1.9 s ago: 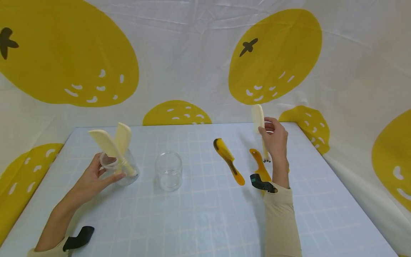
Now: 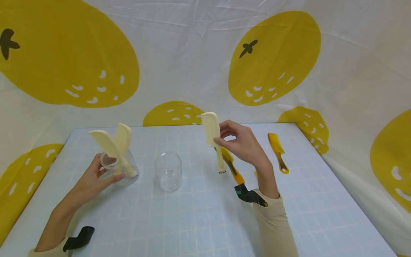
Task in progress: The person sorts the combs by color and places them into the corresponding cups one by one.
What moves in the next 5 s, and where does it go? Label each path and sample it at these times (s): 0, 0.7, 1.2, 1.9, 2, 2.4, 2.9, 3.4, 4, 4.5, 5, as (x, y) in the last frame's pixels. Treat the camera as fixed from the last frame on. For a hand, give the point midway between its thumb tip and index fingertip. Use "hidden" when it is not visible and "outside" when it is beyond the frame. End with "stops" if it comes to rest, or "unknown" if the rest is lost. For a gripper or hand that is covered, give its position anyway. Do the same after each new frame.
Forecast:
cream plastic comb: (215, 142) (197, 158) (178, 170) (155, 161) (151, 157) (136, 143) (124, 133) (114, 141) (107, 151) (105, 155) (107, 155)
right hand: (214, 138) (194, 156) (177, 166) (154, 156) (150, 152) (137, 139) (127, 130) (114, 134) (105, 148) (103, 155) (109, 157)

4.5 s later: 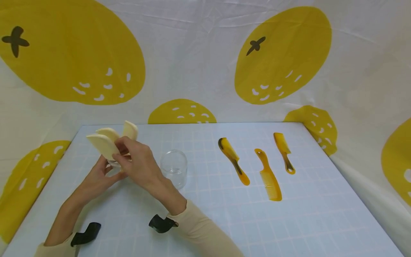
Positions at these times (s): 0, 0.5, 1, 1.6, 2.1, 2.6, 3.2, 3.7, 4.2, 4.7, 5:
left hand: (121, 159) (120, 159) (122, 162) (118, 176) (132, 189) (152, 183) (164, 174) (171, 170) stops
right hand: (109, 152) (115, 155) (130, 155) (163, 145) (185, 143) (205, 141) (220, 141) (222, 142) (223, 147) (224, 150) (226, 152)

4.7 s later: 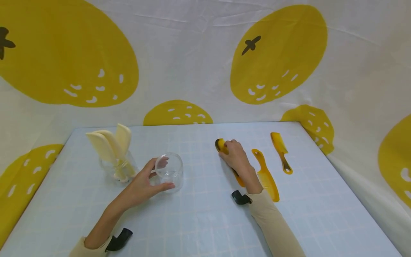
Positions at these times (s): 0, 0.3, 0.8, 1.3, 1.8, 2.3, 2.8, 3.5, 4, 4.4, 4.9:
amber comb with black spine: (230, 161) (230, 160) (230, 159) (229, 153) (226, 149) (219, 141) (216, 133) (211, 128) (197, 134) (186, 144) (179, 153)
right hand: (221, 151) (222, 153) (223, 151) (225, 144) (223, 137) (223, 131) (223, 126) (225, 122) (211, 130) (197, 138) (185, 148)

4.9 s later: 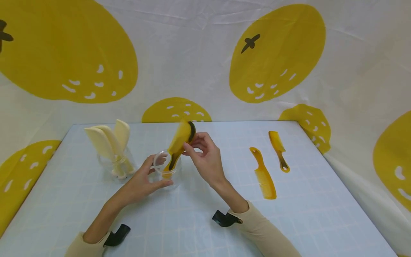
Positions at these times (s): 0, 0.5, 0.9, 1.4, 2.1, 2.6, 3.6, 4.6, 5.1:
amber comb with black spine: (178, 150) (171, 157) stops
plain amber wide comb: (263, 173) (263, 173) (263, 173) (263, 173) (263, 173) (263, 173) (259, 175) (247, 175) (244, 176)
right hand: (184, 144) (177, 152) (179, 151) (202, 145) (237, 146) (250, 154) (259, 168) (252, 173) (250, 172)

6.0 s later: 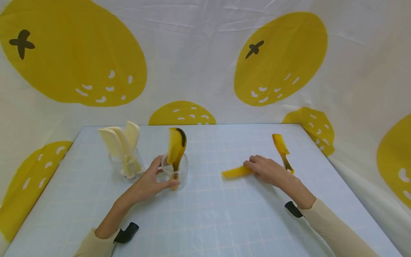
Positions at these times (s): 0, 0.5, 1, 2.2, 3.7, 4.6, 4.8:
plain amber wide comb: (246, 170) (241, 156) (231, 145) (210, 122) (174, 149) (173, 157) (176, 156)
right hand: (250, 170) (243, 161) (233, 152) (206, 131) (177, 155) (178, 160) (182, 156)

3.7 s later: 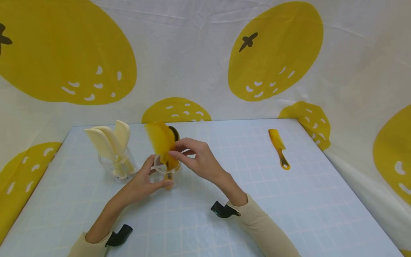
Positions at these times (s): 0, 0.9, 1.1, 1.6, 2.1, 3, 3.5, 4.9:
plain amber wide comb: (166, 148) (166, 156) (169, 155) stops
right hand: (169, 154) (171, 160) (174, 155) (192, 143) (214, 135) (251, 129) (266, 129) (279, 146)

